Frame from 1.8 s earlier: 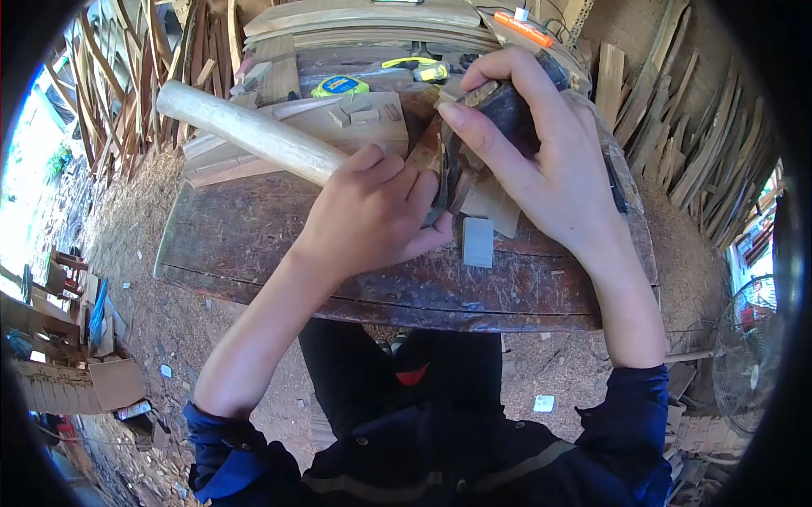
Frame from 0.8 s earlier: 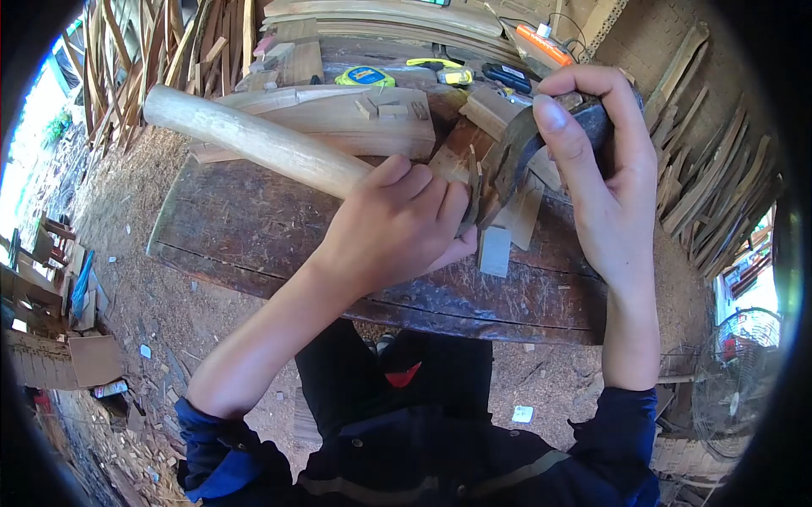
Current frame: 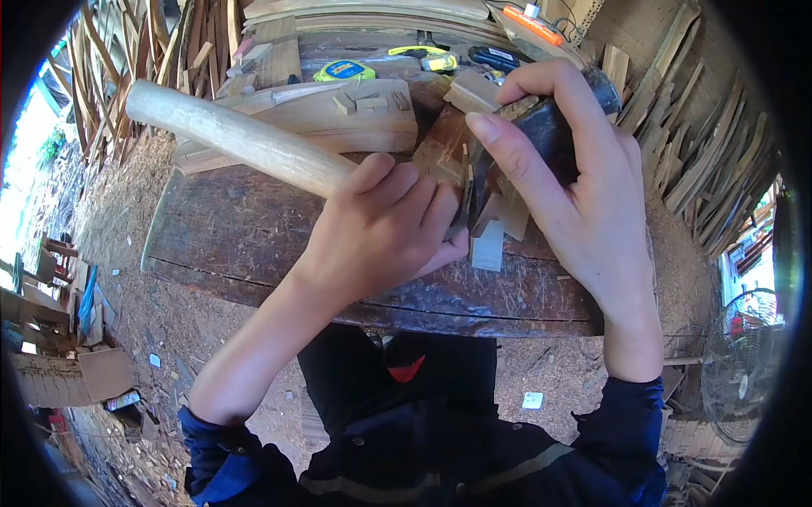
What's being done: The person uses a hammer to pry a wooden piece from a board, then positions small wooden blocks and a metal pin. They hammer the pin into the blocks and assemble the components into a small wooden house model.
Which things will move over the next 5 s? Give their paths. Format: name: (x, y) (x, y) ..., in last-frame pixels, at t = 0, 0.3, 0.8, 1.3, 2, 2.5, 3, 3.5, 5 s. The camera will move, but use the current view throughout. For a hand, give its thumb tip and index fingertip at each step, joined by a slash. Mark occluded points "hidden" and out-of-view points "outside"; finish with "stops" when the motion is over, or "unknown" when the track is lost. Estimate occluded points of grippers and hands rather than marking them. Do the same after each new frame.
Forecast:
brass-colored claw hammer with pale handle: (308, 167) (318, 162) (315, 191) (343, 170) (345, 179) (458, 153) (671, 271) (635, 254) (559, 163)
dark steel claw hammer with brown handle: (548, 134) (557, 147) (569, 190) (566, 179) (561, 191) (684, 285) (655, 385) (644, 386) (644, 272)
small brown wooden block: (486, 213) (489, 220) (497, 247) (493, 239) (502, 241) (570, 276) (581, 356) (582, 409) hidden
left hand: (446, 232)/(424, 212) (410, 224)/(380, 161) (264, 104)/(290, 121) (322, 89)/(309, 126) (320, 98)/(300, 137) outside/(433, 31) (711, 239)/(694, 258) (681, 216)/(667, 228) (593, 150)/(550, 119)
right hand: (488, 131)/(512, 103) (497, 145)/(519, 112) (502, 190)/(532, 136) (513, 164)/(542, 138) (512, 177)/(535, 139) (641, 248)/(676, 206) (678, 377)/(707, 354) (683, 372)/(711, 374) (497, 398)/(498, 392)

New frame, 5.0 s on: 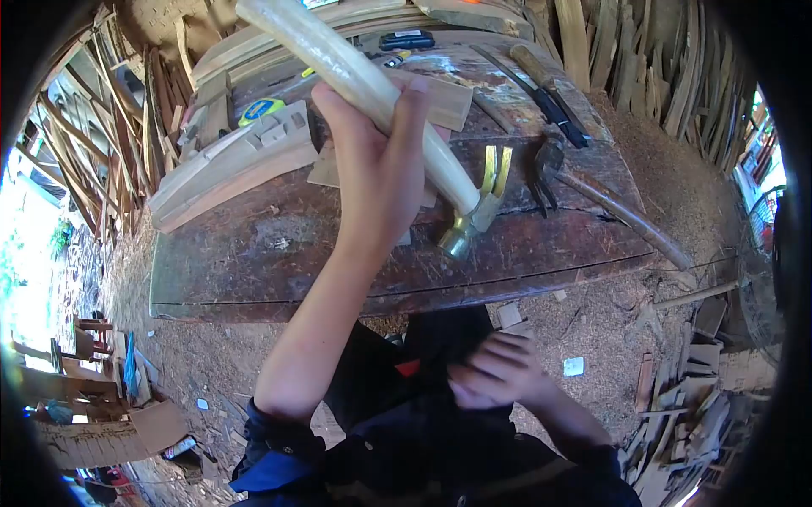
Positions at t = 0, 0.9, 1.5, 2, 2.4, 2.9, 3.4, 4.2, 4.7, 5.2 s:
brass-colored claw hammer with pale handle: (396, 117) (374, 144) (339, 187) (332, 198) (338, 197) (338, 199) (315, 184) (339, 189) (353, 193) (354, 186)
dark steel claw hammer with brown handle: (596, 195) (596, 195) (596, 195) (596, 195) (596, 195) (596, 195) (596, 195) (599, 213) (621, 233) (593, 134)
small brown wooden block: hidden (481, 366) (527, 230) (492, 245) (498, 239) (503, 245) stops
left hand: (423, 86)/(373, 81) (348, 85)/(356, 97) (249, 111)/(302, 133) (242, 127)/(285, 142) (247, 124)/(289, 141) (246, 126)/(291, 141) (234, 122)/(287, 136) (255, 115)/(303, 132) (257, 105)/(306, 131) (267, 99)/(315, 123)
right hand: (458, 375)/(452, 368) (486, 395)/(472, 339) (520, 278)/(512, 181) (485, 287)/(482, 185) (483, 286)/(491, 198) (482, 285)/(500, 209) (522, 282)/(544, 211) (631, 267)/(650, 253) (652, 309)/(651, 239) (600, 47)/(610, 68)

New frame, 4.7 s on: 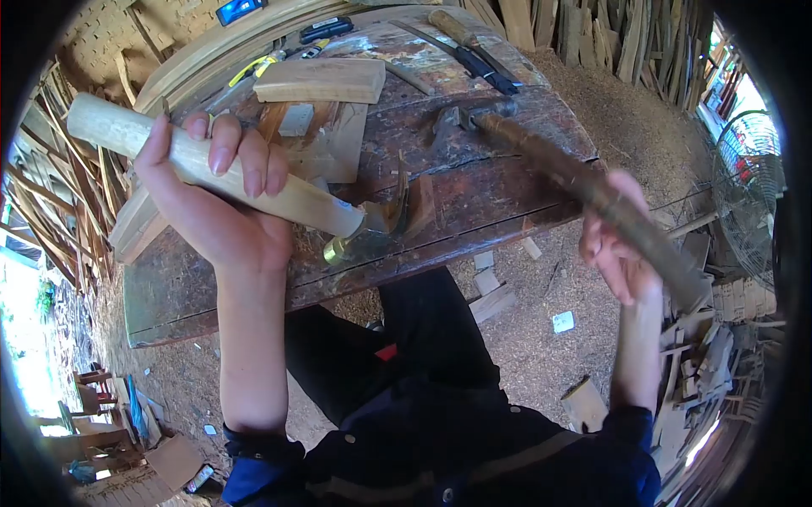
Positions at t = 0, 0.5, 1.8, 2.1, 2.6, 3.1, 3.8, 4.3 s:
brass-colored claw hammer with pale handle: (247, 181) (248, 175) (246, 170) (238, 171) (237, 173) (240, 178) (240, 169) (242, 165)
dark steel claw hammer with brown handle: (558, 167) (491, 64) (544, 81) (556, 86) (581, 176) (563, 179) (519, 186) (520, 210)
small brown wooden block: (421, 207) (421, 207) (421, 207) (421, 207) (421, 207) (421, 207) (421, 207) (402, 220)
left hand: (152, 127)/(195, 137) (159, 119)/(202, 127) (170, 105)/(208, 119) (166, 109)/(206, 123) (159, 120)/(197, 132) (158, 129)/(193, 141) (170, 113)/(201, 125) (178, 105)/(211, 120)
right hand: (613, 243)/(597, 169) outside outside/(561, 13) (567, 28)/(556, 74) (572, 166)/(565, 166) (597, 243)/(600, 190) (526, 305)/(549, 262) (512, 307)/(539, 284)

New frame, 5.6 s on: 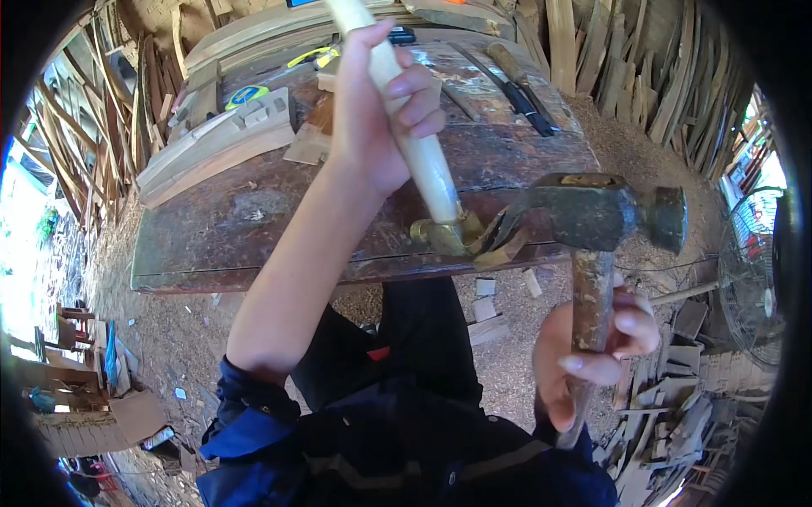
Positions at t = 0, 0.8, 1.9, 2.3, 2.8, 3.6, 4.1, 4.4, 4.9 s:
brass-colored claw hammer with pale handle: (409, 120) (572, 29) (529, 87) (549, 46) (541, 50) (495, 79) (489, 72) (487, 67) (502, 90)
dark steel claw hammer with brown handle: (593, 285) (711, 233) (596, 252) (630, 227) (623, 224) (571, 259) (555, 280) stops
small brown wooden block: (502, 251) (632, 154) (557, 192) (582, 145) (575, 148) (531, 189) (526, 201) (521, 211) (526, 213)
left hand: (380, 21)/(398, 60) outside (544, 17)/(535, 45) outside outside (508, 8)/(503, 36) (506, 8)/(503, 38) (511, 11)/(503, 41) (528, 20)/(520, 53)
right hand: (559, 423)/(574, 371) (646, 373)/(659, 334) (554, 300)/(566, 294) (567, 288)/(586, 280) (564, 284)/(580, 274) (521, 282)/(554, 262) (507, 309)/(510, 304) (537, 325)/(528, 318) (527, 302)/(532, 278)

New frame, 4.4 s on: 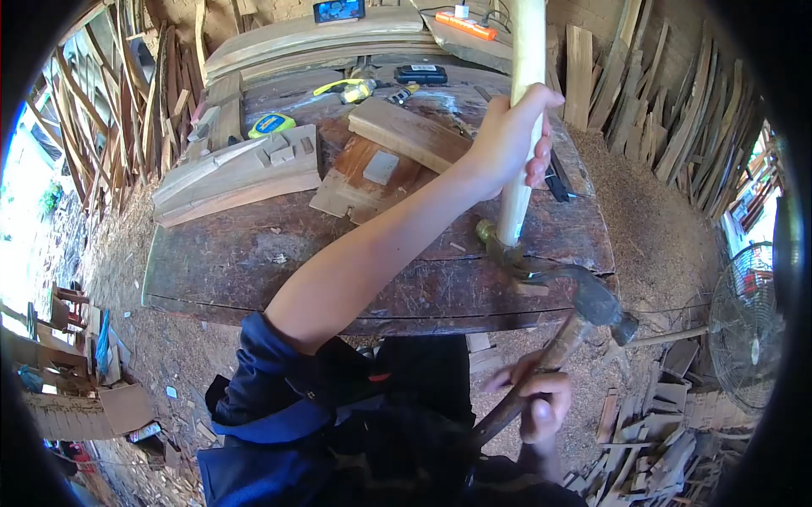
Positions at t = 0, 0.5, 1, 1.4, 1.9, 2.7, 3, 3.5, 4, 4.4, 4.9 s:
brass-colored claw hammer with pale handle: (523, 152) (526, 165) (522, 167) (524, 173) (573, 171) (564, 226) (552, 197) (540, 196) (482, 163) (432, 139) (361, 141)
dark steel claw hammer with brown handle: (558, 351) (557, 343) (558, 343) (563, 338) (587, 339) (547, 363) (542, 340) (602, 330) (571, 277) (553, 216) (553, 216)
small brown wooden block: (532, 289) (536, 285) (534, 285) (535, 290) (582, 279) hidden hidden hidden hidden hidden hidden
thin metal nail: hidden hidden hidden hidden hidden hidden hidden hidden hidden (537, 268) (472, 239)
left hand: (557, 96)/(542, 125) (570, 105)/(555, 137) (568, 103)/(554, 135) (577, 108)/(560, 142) (640, 117)/(621, 147) (649, 232)/(631, 224) (627, 192)/(607, 196) (622, 173)/(603, 180) (568, 138)/(546, 158) (476, 88)/(462, 106) (346, 57)/(351, 105)
right hand: (531, 393)/(525, 386) (525, 367)/(533, 347) (527, 364)/(537, 344) (530, 355)/(539, 337) (545, 360)/(548, 350) (524, 379)/(521, 369) (515, 365)/(513, 352) (591, 332)/(619, 303) (572, 254)/(574, 227) (548, 288)/(550, 263) (478, 253)/(481, 251)

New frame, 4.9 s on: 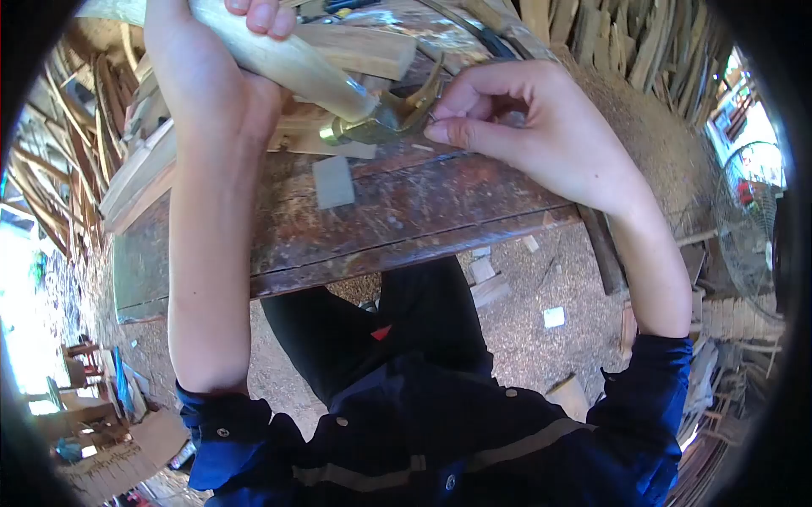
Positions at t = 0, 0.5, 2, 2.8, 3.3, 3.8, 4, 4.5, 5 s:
brass-colored claw hammer with pale handle: (273, 53) (144, 124) (153, 305) (149, 274) stops
thin metal nail: (430, 118) (298, 72) (307, 89) (312, 85) (316, 81) (308, 93) (286, 139) (271, 156) (272, 164)
left hand: outside (63, 99)/(74, 118) (151, 335)/(138, 341) (149, 300)/(143, 300) (227, 175)/(216, 175) (231, 167)/(224, 155) (237, 164)/(234, 136) (257, 172)/(252, 158) (257, 175)/(250, 166)
right hand: (443, 133)/(447, 132) (309, 89)/(321, 86) (317, 93)/(331, 90) (328, 91)/(338, 87) (333, 87)/(339, 81) (320, 102)/(323, 95) (308, 138)/(299, 127) (283, 159)/(289, 148) (440, 85)/(433, 21)

